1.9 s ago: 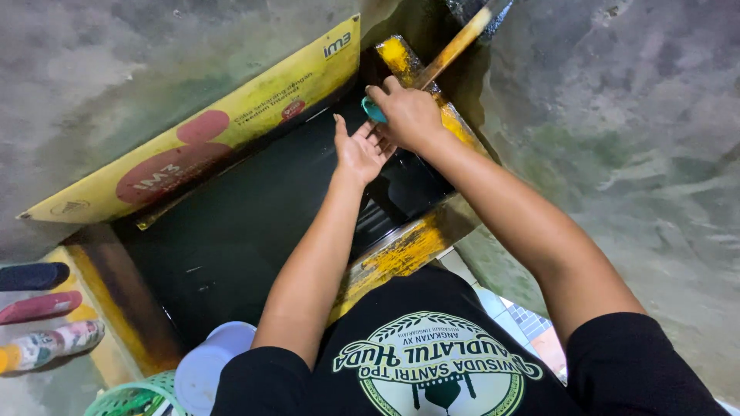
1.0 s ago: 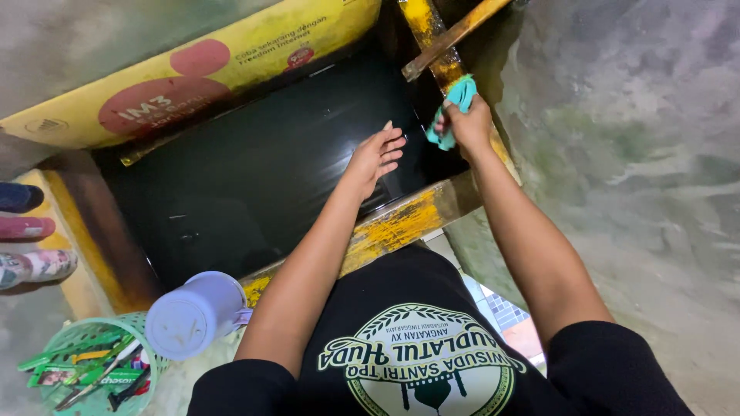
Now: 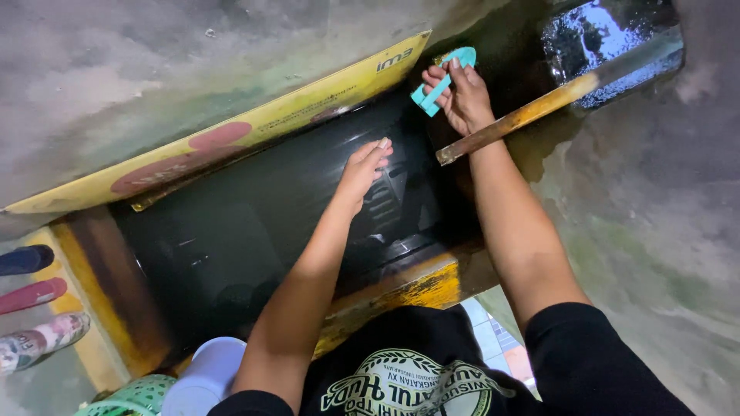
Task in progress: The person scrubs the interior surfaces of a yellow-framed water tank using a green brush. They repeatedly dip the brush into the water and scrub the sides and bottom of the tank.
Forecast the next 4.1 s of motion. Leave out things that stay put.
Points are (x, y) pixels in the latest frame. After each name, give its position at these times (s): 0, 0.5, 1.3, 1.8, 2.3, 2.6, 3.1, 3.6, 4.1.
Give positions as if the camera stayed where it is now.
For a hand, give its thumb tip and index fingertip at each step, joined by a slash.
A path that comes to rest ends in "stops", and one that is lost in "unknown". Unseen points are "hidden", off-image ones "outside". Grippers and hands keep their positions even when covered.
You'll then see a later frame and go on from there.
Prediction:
teal scrub brush with green bristles: (444, 80) (466, 156) (446, 84) (470, 157) (440, 80) (468, 163) (450, 101) (452, 105) (463, 163)
left hand: (384, 143)/(391, 146) (384, 135)/(393, 134) (384, 129)/(393, 130) (398, 122)/(408, 121) (382, 131)/(392, 129) (386, 135)/(396, 133) (385, 141)/(395, 141) (379, 149)/(388, 146) (392, 148)/(403, 146)
right hand: (457, 59)/(446, 66) (487, 136)/(475, 141) (461, 59)/(450, 73) (489, 126)/(478, 134) (451, 55)/(441, 70) (485, 134)/(475, 143) (458, 83)/(451, 93) (470, 86)/(457, 99) (481, 132)/(472, 142)

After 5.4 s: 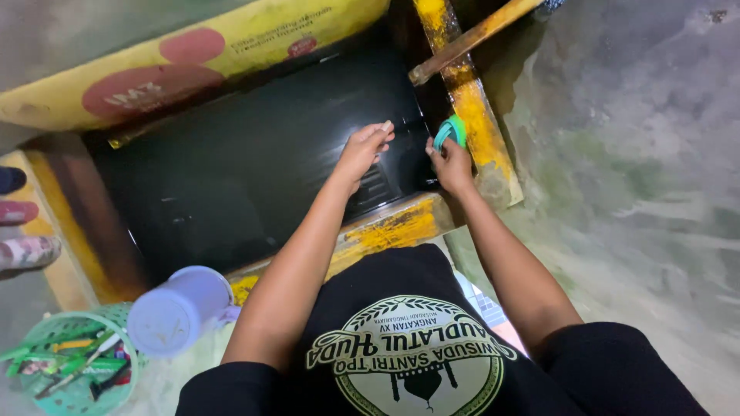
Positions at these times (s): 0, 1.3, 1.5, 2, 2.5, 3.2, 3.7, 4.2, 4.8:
teal scrub brush with green bristles: (450, 135) (429, 135) (419, 108) (427, 113) (421, 100) (439, 131) (421, 74) (437, 85) (409, 59)
left hand: (388, 125)/(395, 129) (366, 134)/(375, 134) (365, 137)/(373, 136) (360, 138)/(369, 140) (362, 139)/(371, 140) (366, 134)/(376, 137) (357, 136)/(368, 140) (360, 97)/(371, 101) (364, 76)/(373, 81)
right hand: (429, 147)/(430, 142) (406, 143)/(410, 142) (397, 114)/(403, 117) (407, 129)/(423, 133) (402, 116)/(416, 118) (416, 150)/(436, 154) (400, 92)/(414, 82) (409, 95)/(415, 95) (387, 73)/(400, 77)

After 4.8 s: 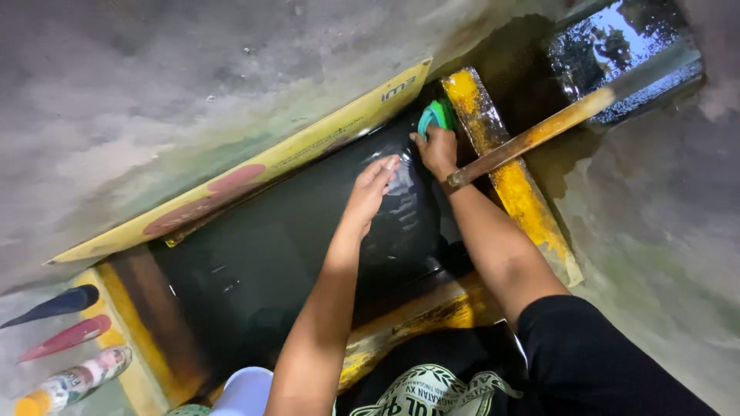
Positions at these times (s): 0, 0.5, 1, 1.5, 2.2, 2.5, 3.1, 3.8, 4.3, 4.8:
teal scrub brush with green bristles: (435, 119) (446, 103) (448, 129) (442, 98) (418, 168) (431, 97) (433, 96) (444, 132) (424, 109) (431, 123)
right hand: (412, 134)/(425, 137) (420, 116)/(427, 117) (425, 146)/(437, 147) (417, 112)/(426, 115) (407, 184)/(419, 182) (409, 113)/(419, 118) (409, 102)/(416, 102) (420, 140)/(433, 142) (399, 124)/(411, 129) (403, 132)/(413, 136)

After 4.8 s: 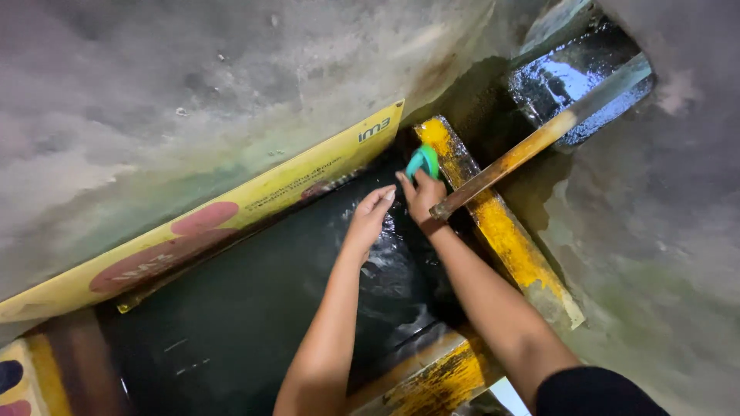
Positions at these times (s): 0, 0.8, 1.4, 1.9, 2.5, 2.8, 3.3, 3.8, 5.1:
teal scrub brush with green bristles: (422, 163) (424, 184) (407, 140) (419, 165) (429, 148) (421, 161) (433, 187) (448, 173) (435, 178)
left hand: (390, 195)/(395, 188) (387, 191)/(392, 184) (391, 192)/(396, 184) (391, 191)/(397, 185) (388, 193)/(395, 185) (390, 198)/(396, 193) (403, 198)/(409, 192) (405, 202)/(410, 196) (395, 208)/(400, 202)
right hand: (397, 173)/(407, 176) (401, 195)/(410, 197) (386, 151)/(393, 151) (399, 178)/(410, 182) (405, 156)/(410, 155) (399, 169)/(408, 172) (415, 197)/(418, 195) (421, 182)/(426, 180) (414, 191)/(427, 190)

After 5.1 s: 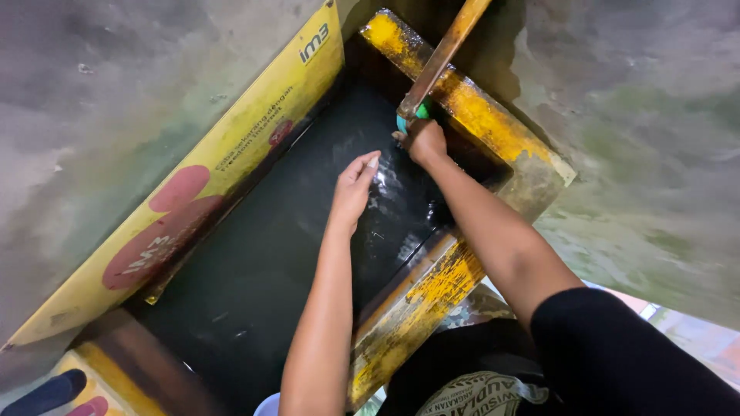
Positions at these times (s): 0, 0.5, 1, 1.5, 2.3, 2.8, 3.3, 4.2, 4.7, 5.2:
teal scrub brush with green bristles: (412, 117) (420, 137) (438, 143) (450, 135) (451, 150) (454, 169) (472, 165) (414, 161) (449, 170) (468, 168)
left hand: (376, 162)/(380, 154) (379, 172)/(382, 163) (387, 194)/(390, 184) (382, 215)/(382, 202) (374, 231)/(375, 217) (376, 226)/(377, 213) (400, 211)/(402, 202) (410, 173)/(411, 168) (449, 180)/(448, 171) (470, 181)/(465, 174)
right hand: (395, 138)/(408, 132) (414, 162)/(429, 147) (442, 148)/(444, 133) (420, 164)/(427, 163) (433, 182)/(430, 177) (428, 190)/(428, 187) (444, 188)/(441, 177) (480, 177)/(486, 157) (494, 186)/(497, 157) (497, 182)/(499, 159)

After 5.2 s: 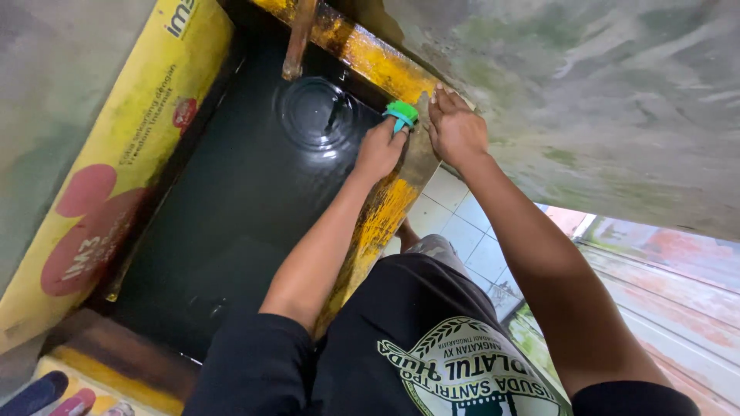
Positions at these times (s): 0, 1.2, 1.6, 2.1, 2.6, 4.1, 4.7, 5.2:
teal scrub brush with green bristles: (400, 116) (397, 121) (400, 122) (396, 127) (386, 159) (363, 183) (384, 152) (391, 161)
left hand: (404, 130)/(400, 123) (397, 136)/(393, 130) (397, 134)/(393, 126) (392, 135)/(390, 131) (390, 147)/(380, 152) (374, 162)/(364, 160) (394, 123)/(388, 121) (395, 143)/(385, 146)

